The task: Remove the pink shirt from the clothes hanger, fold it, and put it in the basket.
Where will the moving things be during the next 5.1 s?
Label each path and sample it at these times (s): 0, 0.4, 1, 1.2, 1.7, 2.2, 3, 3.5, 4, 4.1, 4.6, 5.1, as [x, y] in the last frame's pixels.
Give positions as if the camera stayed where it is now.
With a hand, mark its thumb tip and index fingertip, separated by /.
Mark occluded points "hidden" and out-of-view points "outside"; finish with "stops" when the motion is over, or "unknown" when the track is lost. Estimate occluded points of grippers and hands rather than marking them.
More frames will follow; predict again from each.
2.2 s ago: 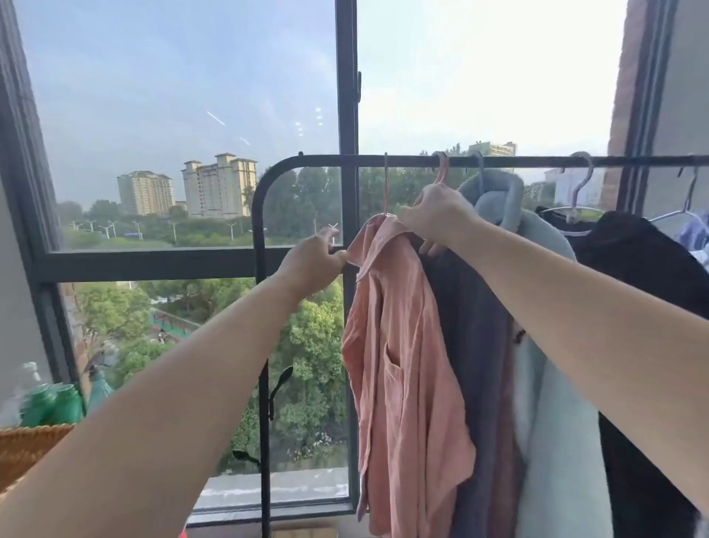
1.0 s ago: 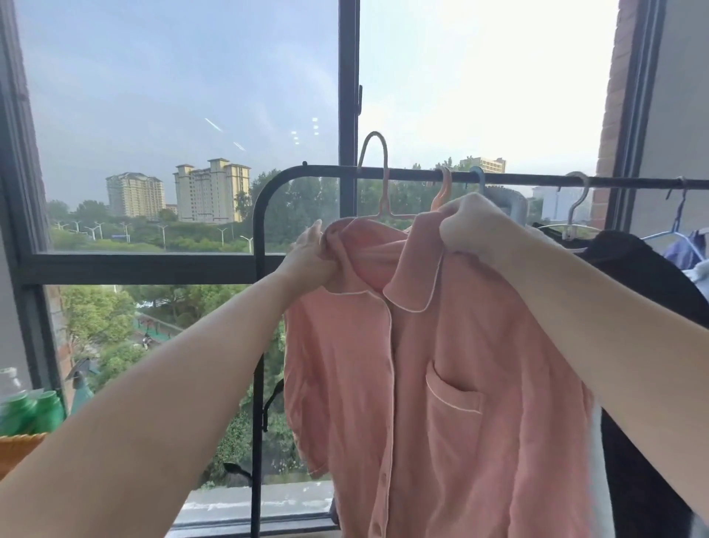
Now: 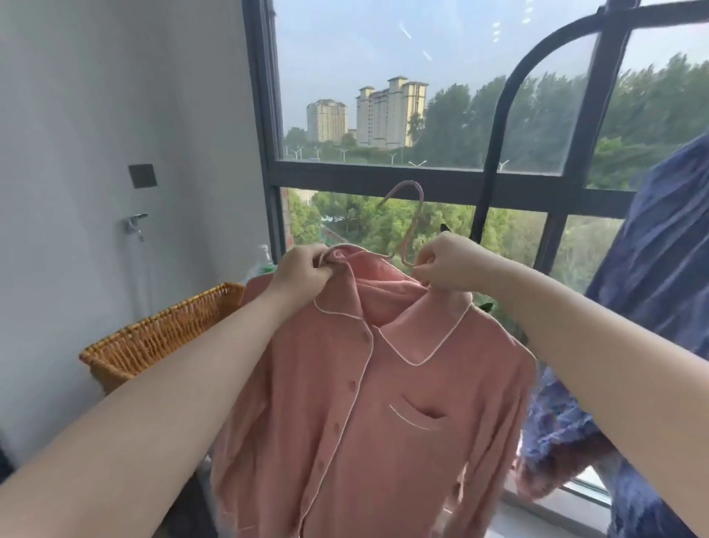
pink button-up shirt: [371, 405] [332, 362] [195, 397] [91, 421] outside [20, 399] [27, 400] [42, 390] [41, 392] [42, 391] [39, 381] [36, 364]
pink wire hanger: [402, 253] [319, 248] [181, 270] [99, 268] outside [8, 263] [24, 260] outside [0, 274] outside outside outside
left hand: [339, 260]/[334, 270] [272, 270]/[270, 276] [129, 303]/[117, 318] [39, 305]/[12, 322] outside outside outside outside [8, 284]/outside [8, 281]/outside [8, 275]/[3, 278] outside
right hand: [420, 270]/[420, 282] [339, 256]/[339, 268] [206, 272]/[216, 282] [134, 273]/[142, 274] [51, 284]/[67, 297] [103, 271]/[148, 283] [134, 292]/[160, 298] [159, 287]/[160, 288] [172, 282]/[180, 290] [177, 283]/[180, 288] [175, 295]/[161, 294] [151, 296]/[128, 294]

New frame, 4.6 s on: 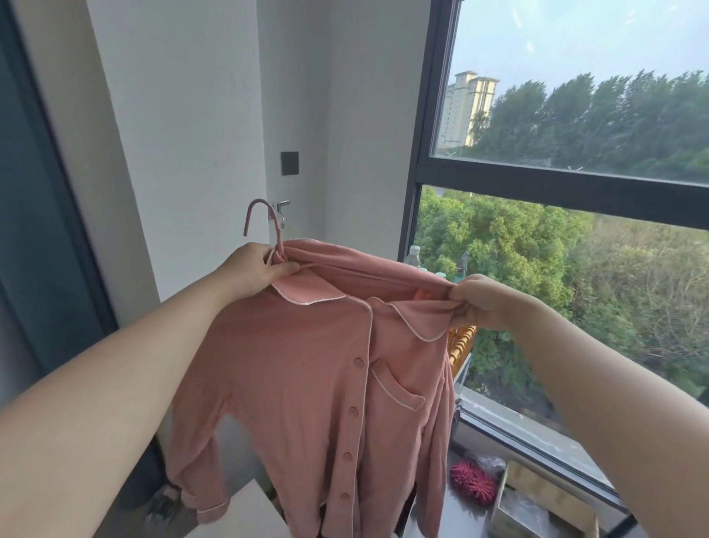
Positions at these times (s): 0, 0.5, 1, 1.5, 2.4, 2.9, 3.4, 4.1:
pink button-up shirt: [327, 383] [353, 371] [356, 372] [369, 387] [396, 398] [558, 384] [706, 390] [706, 318]
pink wire hanger: [279, 251] [283, 234] [291, 238] [381, 245] [527, 252] outside outside hidden
left hand: [297, 265]/[293, 268] [298, 246]/[302, 250] [306, 245]/[306, 248] [358, 237]/[357, 245] [426, 263]/[429, 274] [621, 221]/[622, 228] [678, 190]/[665, 202] outside
right hand: [448, 306]/[436, 304] [467, 312]/[449, 307] [461, 278]/[441, 283] [452, 319]/[459, 333] [583, 223]/[577, 233] outside outside unknown

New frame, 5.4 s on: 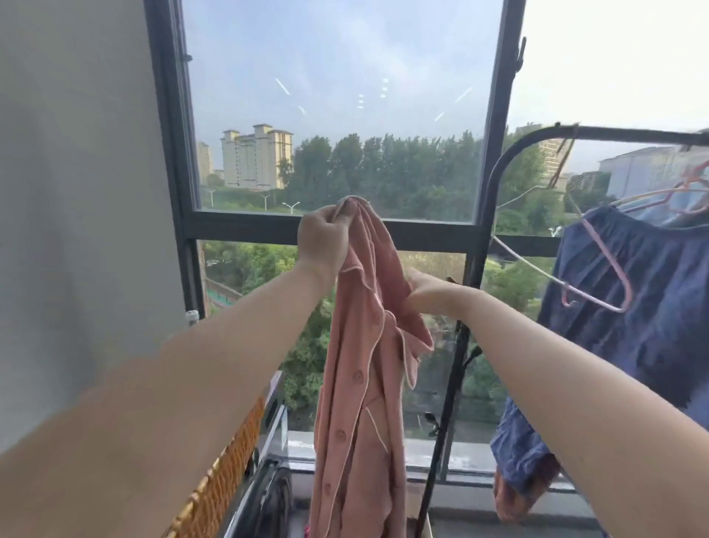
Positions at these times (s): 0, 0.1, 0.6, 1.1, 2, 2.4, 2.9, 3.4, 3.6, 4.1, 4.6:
pink button-up shirt: [366, 383] [333, 391] [185, 440] outside hidden hidden outside outside outside outside outside
left hand: [349, 202]/[357, 219] [311, 205]/[317, 228] [68, 281]/[68, 330] outside unknown
right hand: [404, 313]/[392, 286] [370, 315]/[363, 312] [149, 289]/[147, 305] outside unknown

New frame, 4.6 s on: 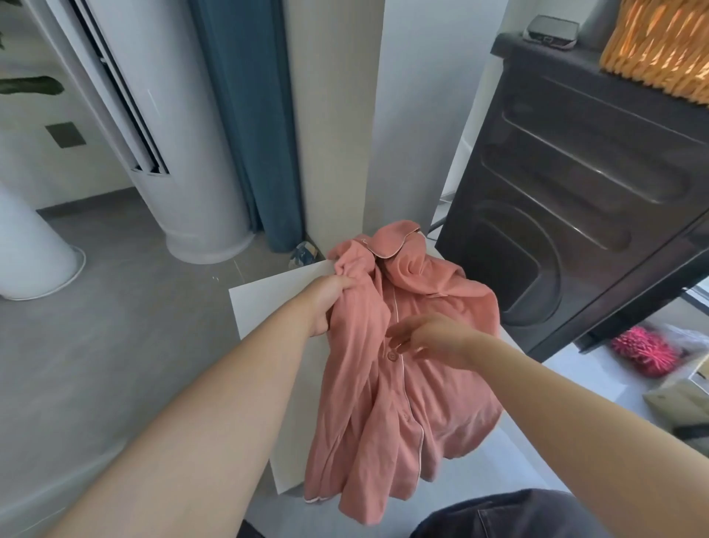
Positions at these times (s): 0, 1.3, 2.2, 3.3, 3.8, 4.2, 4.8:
pink button-up shirt: [399, 372] [424, 375] [417, 365] [391, 353] stops
left hand: [360, 286]/[367, 288] [376, 249]/[399, 252] [357, 313]/[348, 310] [303, 305]/[300, 306] [302, 299]/[305, 279] [304, 296]/[314, 289] [272, 302]/[268, 279]
right hand: [413, 347]/[385, 338] [412, 306]/[402, 311] [422, 275]/[419, 285] [401, 277]/[405, 283] [394, 287]/[405, 289] [383, 299]/[406, 300] [457, 270]/[450, 267]

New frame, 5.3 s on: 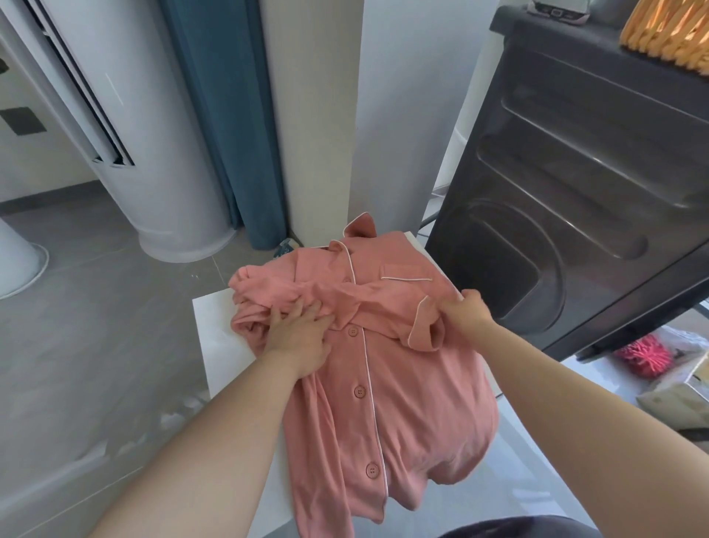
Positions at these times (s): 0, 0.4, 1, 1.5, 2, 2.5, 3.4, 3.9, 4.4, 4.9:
pink button-up shirt: [379, 372] [376, 375] [379, 376] [384, 372] [382, 375] [384, 371] [389, 369] [399, 375] [403, 374] [381, 357]
left hand: [325, 334]/[331, 309] [375, 331]/[372, 292] [377, 351]/[359, 293] [388, 345]/[378, 306] [383, 345]/[375, 313] [380, 339]/[376, 309] [396, 253]/[399, 244] [552, 222]/[501, 211] [459, 154]/[451, 163] [320, 176]/[344, 167]
right hand: [441, 298]/[455, 296] [446, 332]/[430, 327] [458, 283]/[458, 294] [465, 235]/[481, 249] [485, 350]/[484, 334] [550, 218]/[548, 234] [545, 214]/[555, 230] [545, 179]/[524, 184] [508, 263]/[470, 213] [480, 213]/[476, 211]

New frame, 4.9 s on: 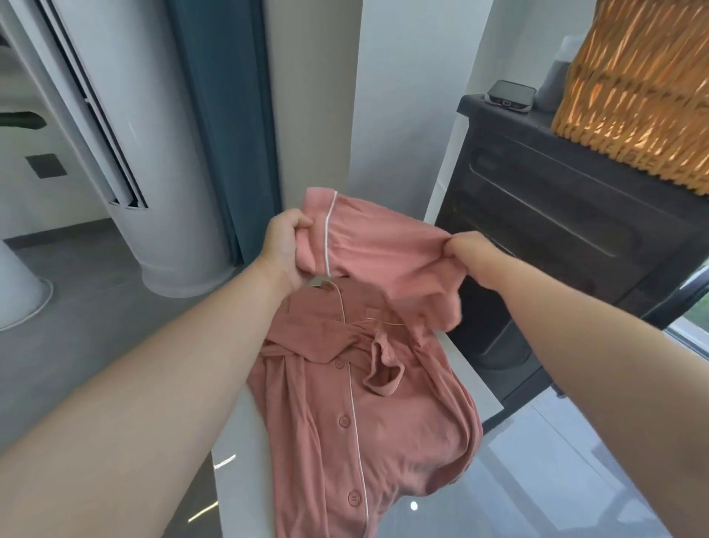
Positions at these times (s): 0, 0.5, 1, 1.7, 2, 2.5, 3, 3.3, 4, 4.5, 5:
pink button-up shirt: [363, 383] [356, 395] [354, 398] [354, 399] [354, 399] [358, 394] [361, 376] [349, 369] [349, 359] [353, 348] [357, 366]
left hand: [314, 227]/[334, 220] [295, 331]/[305, 317] [310, 365]/[325, 326] [294, 375]/[309, 335] [289, 337]/[279, 301] [263, 314]/[259, 310] [296, 286]/[287, 283] [296, 284]/[282, 295] [303, 268]/[304, 268] [325, 264]/[333, 249] [306, 293]/[324, 293]
right hand: [450, 258]/[446, 256] [380, 322]/[394, 331] [373, 361]/[383, 353] [430, 359]/[431, 352] [398, 342]/[398, 326] [414, 335]/[411, 335] [369, 299]/[371, 278] [358, 297]/[360, 279] [364, 297]/[365, 281] [385, 259]/[387, 246] [358, 265]/[355, 249]

